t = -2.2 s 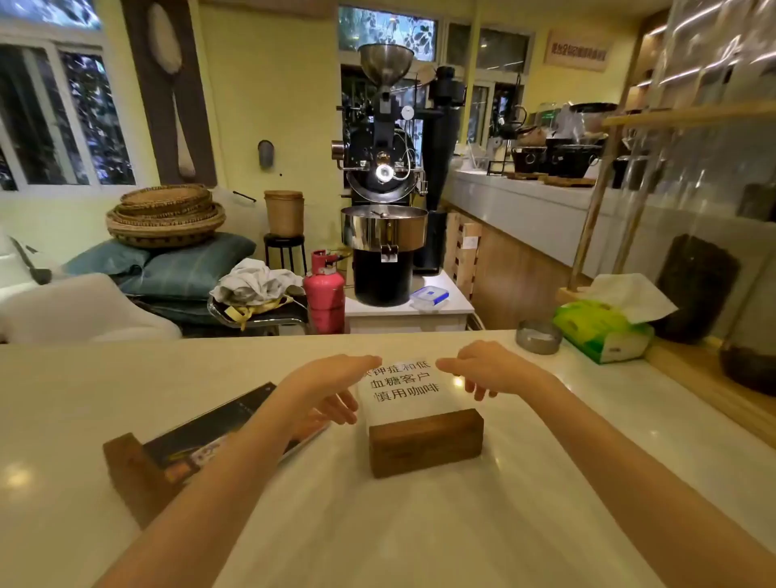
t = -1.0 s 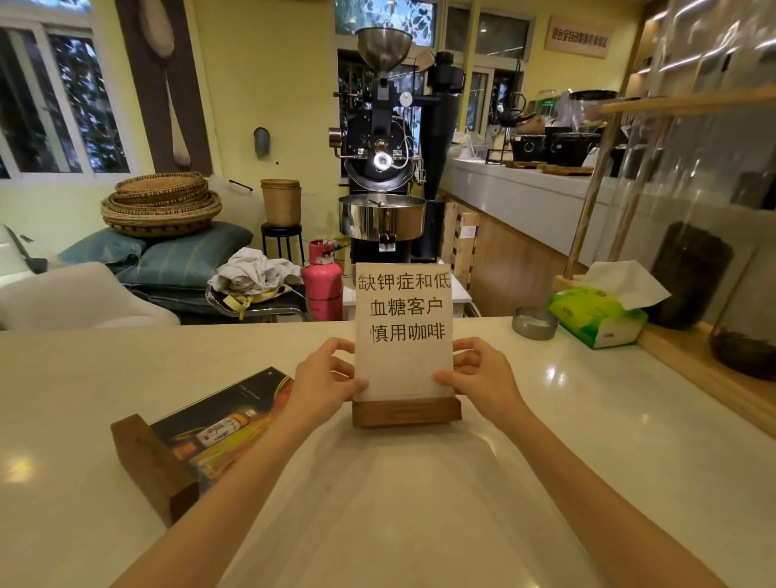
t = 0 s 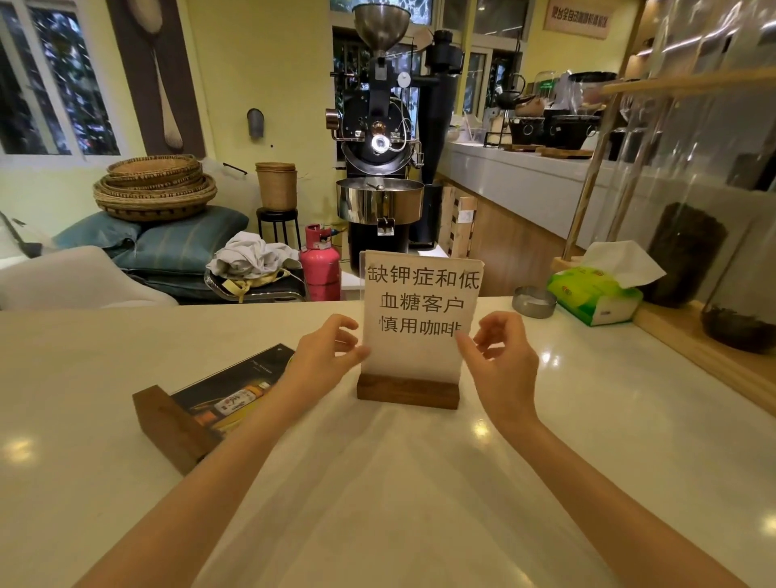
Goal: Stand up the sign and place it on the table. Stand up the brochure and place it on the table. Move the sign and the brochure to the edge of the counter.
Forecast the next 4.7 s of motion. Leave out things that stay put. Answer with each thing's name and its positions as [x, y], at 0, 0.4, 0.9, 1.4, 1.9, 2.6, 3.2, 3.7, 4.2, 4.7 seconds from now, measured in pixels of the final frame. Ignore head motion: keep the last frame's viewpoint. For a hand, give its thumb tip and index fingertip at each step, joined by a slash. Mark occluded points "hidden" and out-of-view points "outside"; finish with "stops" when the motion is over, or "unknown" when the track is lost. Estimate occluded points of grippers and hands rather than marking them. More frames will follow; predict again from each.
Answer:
white text sign with wooden base: [416, 330] [421, 329] [421, 329] [421, 329] [421, 329] [421, 329] [421, 328] [436, 330] [550, 339] [678, 349]
black and orange brochure with wooden base: [226, 402] [226, 402] [231, 406] [251, 364] [289, 343] [294, 357] [297, 354] [306, 347] [413, 325] [545, 309]
left hand: [369, 346]/[358, 325] [271, 343]/[277, 339] [220, 386]/[216, 371] [227, 373]/[223, 344] [274, 360]/[263, 332] [279, 372]/[263, 343] [303, 398]/[257, 324] [314, 393]/[269, 317] [409, 369]/[378, 300] [528, 352]/[504, 287]
right hand: [457, 331]/[478, 327] [315, 387]/[310, 393] [254, 430]/[250, 431] [289, 378]/[290, 380] [332, 371]/[332, 367] [339, 387]/[340, 377] [442, 362]/[464, 337] [451, 371]/[455, 335] [570, 385]/[572, 349] [707, 395]/[705, 360]

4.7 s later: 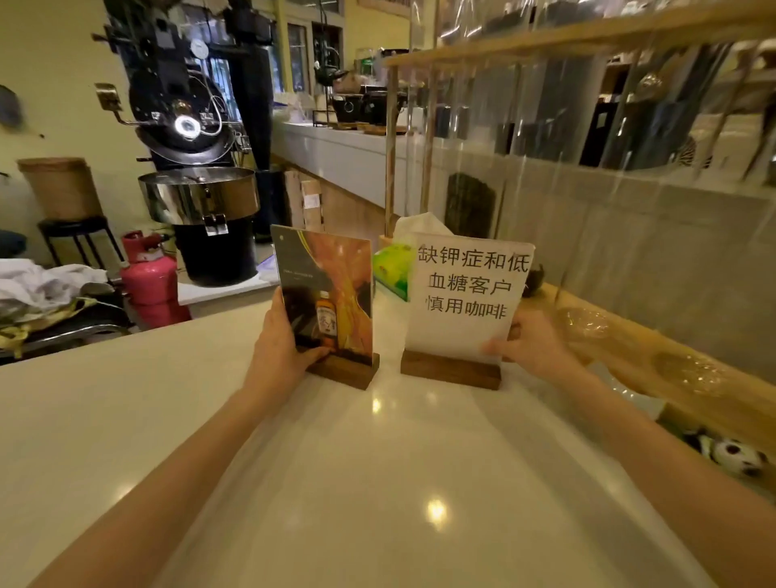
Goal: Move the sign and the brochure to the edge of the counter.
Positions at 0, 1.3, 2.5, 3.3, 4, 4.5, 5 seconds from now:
white text sign with wooden base: [463, 312] [526, 298] [534, 309] stops
black and orange brochure with wooden base: [330, 304] [449, 267] [463, 258] [470, 256] stops
left hand: [335, 349]/[297, 285] [445, 297]/[427, 246] [446, 299]/[450, 302] [458, 304]/[454, 295] [458, 304]/[455, 294] [478, 321]/[483, 319] [510, 396]/[509, 373]
right hand: [484, 351]/[482, 318] [544, 332]/[552, 308] [478, 209]/[490, 214] [483, 204]/[488, 214] [486, 204]/[486, 215] [519, 208]/[526, 225] [537, 231]/[534, 230]

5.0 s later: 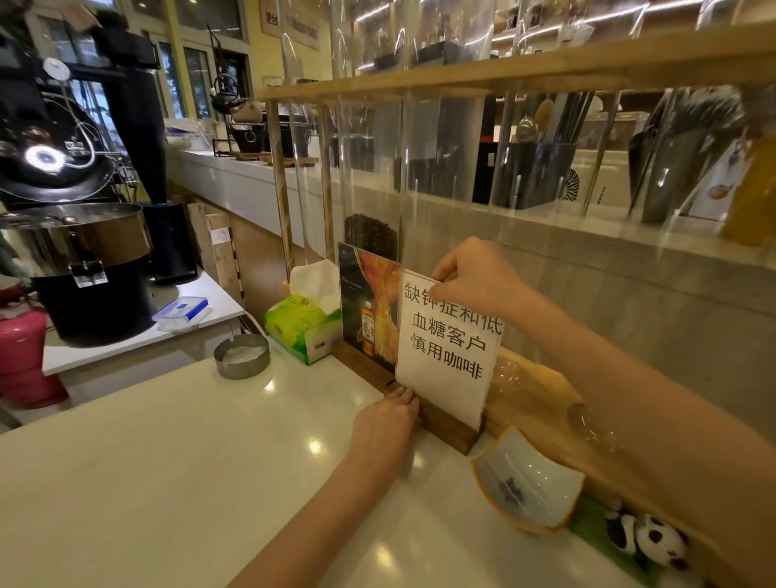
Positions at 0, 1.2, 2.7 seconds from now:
left hand: [425, 479]/[422, 450] [410, 402]/[403, 384] [407, 403]/[397, 375]
right hand: [430, 290]/[428, 287] [432, 288]/[432, 284] [391, 267]/[405, 269]

